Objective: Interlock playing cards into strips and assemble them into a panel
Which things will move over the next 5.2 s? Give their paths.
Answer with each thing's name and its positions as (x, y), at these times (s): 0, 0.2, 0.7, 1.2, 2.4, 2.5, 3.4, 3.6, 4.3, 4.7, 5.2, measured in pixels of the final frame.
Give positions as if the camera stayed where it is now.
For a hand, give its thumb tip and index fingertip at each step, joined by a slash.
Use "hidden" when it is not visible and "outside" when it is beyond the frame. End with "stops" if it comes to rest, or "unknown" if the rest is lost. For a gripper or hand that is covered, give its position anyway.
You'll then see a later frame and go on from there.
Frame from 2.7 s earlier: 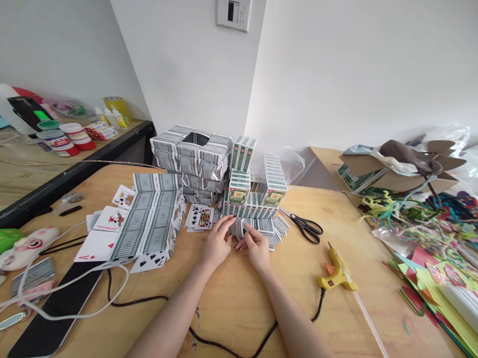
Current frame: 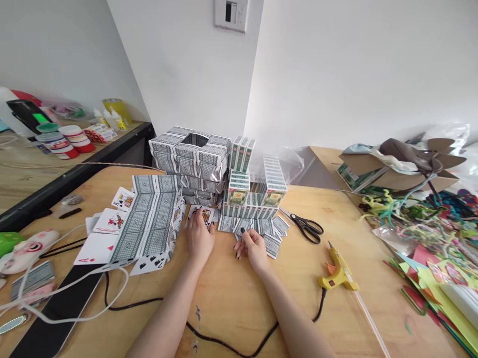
spade face card: (205, 216) (205, 216) (233, 225) (241, 238) (238, 229) (241, 228) (228, 231) (228, 230) (228, 230) (229, 232) (231, 233)
ten of spades card: (194, 218) (194, 218) (194, 218) (200, 215) (223, 223) (240, 227) (238, 234) (238, 233) (238, 232) (239, 232) (241, 231)
left hand: (211, 224)/(204, 209) (208, 223)/(203, 208) (230, 236)/(228, 223) (214, 223)/(211, 212) (224, 228)/(227, 224) (233, 233)/(238, 230) (231, 228)/(230, 227) (231, 227)/(229, 231) (232, 228)/(227, 232) (229, 228)/(230, 234) (232, 233)/(236, 232)
right hand: (243, 230)/(245, 240) (241, 231)/(243, 241) (250, 230)/(240, 237) (247, 229)/(248, 237) (244, 230)/(240, 230) (244, 231)/(240, 230) (247, 229)/(245, 238) (246, 229)/(246, 238) (243, 231)/(242, 232) stops

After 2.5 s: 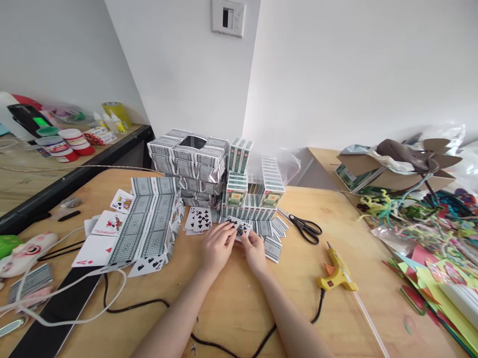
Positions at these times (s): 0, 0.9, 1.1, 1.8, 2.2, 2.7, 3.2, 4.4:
spade face card: (239, 230) (226, 232) (226, 232) (226, 232) (228, 233) (230, 234) (232, 234) hidden
left hand: (232, 235)/(236, 231) (230, 230)/(228, 228) (230, 229)/(227, 232) (230, 230)/(225, 234) (227, 229)/(229, 235) (230, 234)/(235, 233) (234, 235)/(232, 233) (233, 235)/(229, 237)
right hand: (242, 232)/(238, 232) (245, 231)/(244, 240) (244, 230)/(244, 239) (242, 232)/(240, 233) (243, 232)/(241, 234) (245, 232)/(242, 233) (244, 233)/(242, 237) (239, 235)/(236, 235)

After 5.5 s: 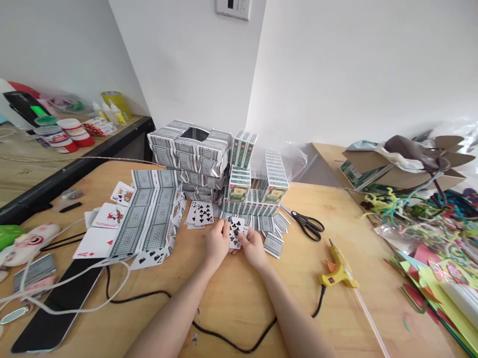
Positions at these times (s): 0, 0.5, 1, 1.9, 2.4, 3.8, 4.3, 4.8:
ten of spades card: (236, 233) (235, 234) (240, 227) (237, 228) (236, 229) (234, 227) (235, 224) (245, 228)
left hand: (227, 223)/(226, 233) (228, 221)/(224, 234) (235, 231)/(228, 236) (235, 231)/(223, 240) (233, 229)/(225, 240) (227, 228)/(224, 232) (228, 226)/(229, 226) (238, 234)/(245, 229)
right hand: (237, 232)/(236, 234) (236, 232)/(236, 237) (242, 226)/(242, 231) (241, 228)/(242, 234) (239, 230)/(241, 234) (242, 229)/(238, 231) (246, 229)/(239, 233) (252, 228)/(248, 236)

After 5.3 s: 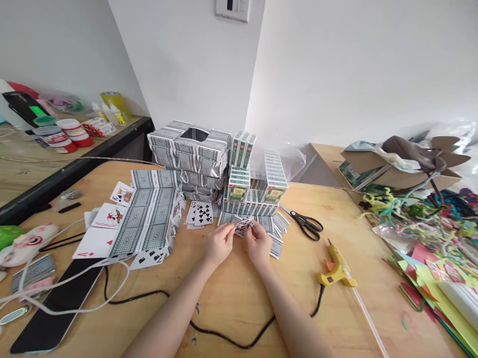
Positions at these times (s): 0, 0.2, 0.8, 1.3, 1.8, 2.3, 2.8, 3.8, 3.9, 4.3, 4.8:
ten of spades card: (242, 227) (244, 227) (245, 227) (242, 227) (240, 225) (248, 226) (236, 225) (231, 233) stops
left hand: (234, 230)/(240, 226) (234, 230)/(240, 226) (235, 233)/(244, 227) (231, 229)/(237, 224) (232, 230)/(236, 225) (243, 239)/(248, 237) (231, 226)/(231, 227) (239, 231)/(238, 227) (239, 230)/(237, 228) (238, 227)/(236, 227) (235, 224)/(231, 213)
right hand: (249, 228)/(247, 221) (249, 227)/(246, 224) (252, 227)/(247, 224) (252, 226)/(247, 222) (248, 228)/(243, 225) (251, 230)/(249, 226) (250, 224)/(244, 232) (236, 233)/(237, 250) (234, 235)/(237, 252) (231, 239)/(235, 253) (235, 235)/(234, 249)

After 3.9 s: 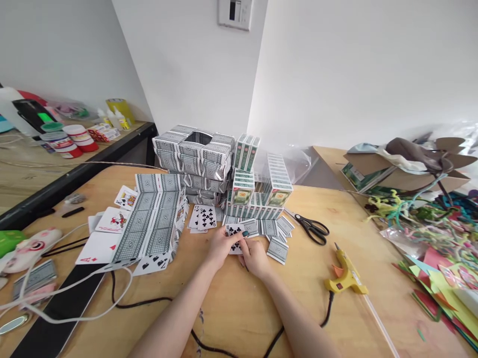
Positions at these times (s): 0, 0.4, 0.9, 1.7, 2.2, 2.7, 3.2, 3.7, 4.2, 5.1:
left hand: (244, 234)/(241, 232) (243, 231)/(240, 231) (240, 227)/(235, 216) (235, 229)/(234, 216) stops
right hand: (239, 239)/(242, 257) (236, 243)/(240, 258) (240, 239)/(239, 254) (247, 236)/(249, 220) (247, 235)/(247, 220) (248, 235)/(248, 224) (250, 231)/(250, 225) (251, 231)/(250, 218) stops

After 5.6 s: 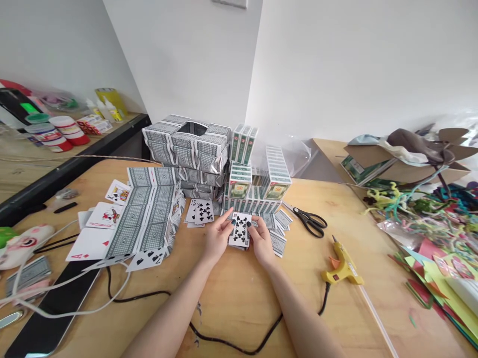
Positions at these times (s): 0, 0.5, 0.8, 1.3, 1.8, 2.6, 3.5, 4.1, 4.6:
ten of spades card: (240, 229) (240, 233) (239, 234) (241, 232) (240, 232) (241, 233) (240, 235) stops
left hand: (234, 224)/(234, 211) (232, 224)/(234, 223) (231, 226)/(234, 225) (234, 226)/(236, 213) (233, 227)/(237, 215) (233, 227)/(238, 216) (233, 226)/(237, 220) (231, 228)/(237, 229) (235, 226)/(236, 220)

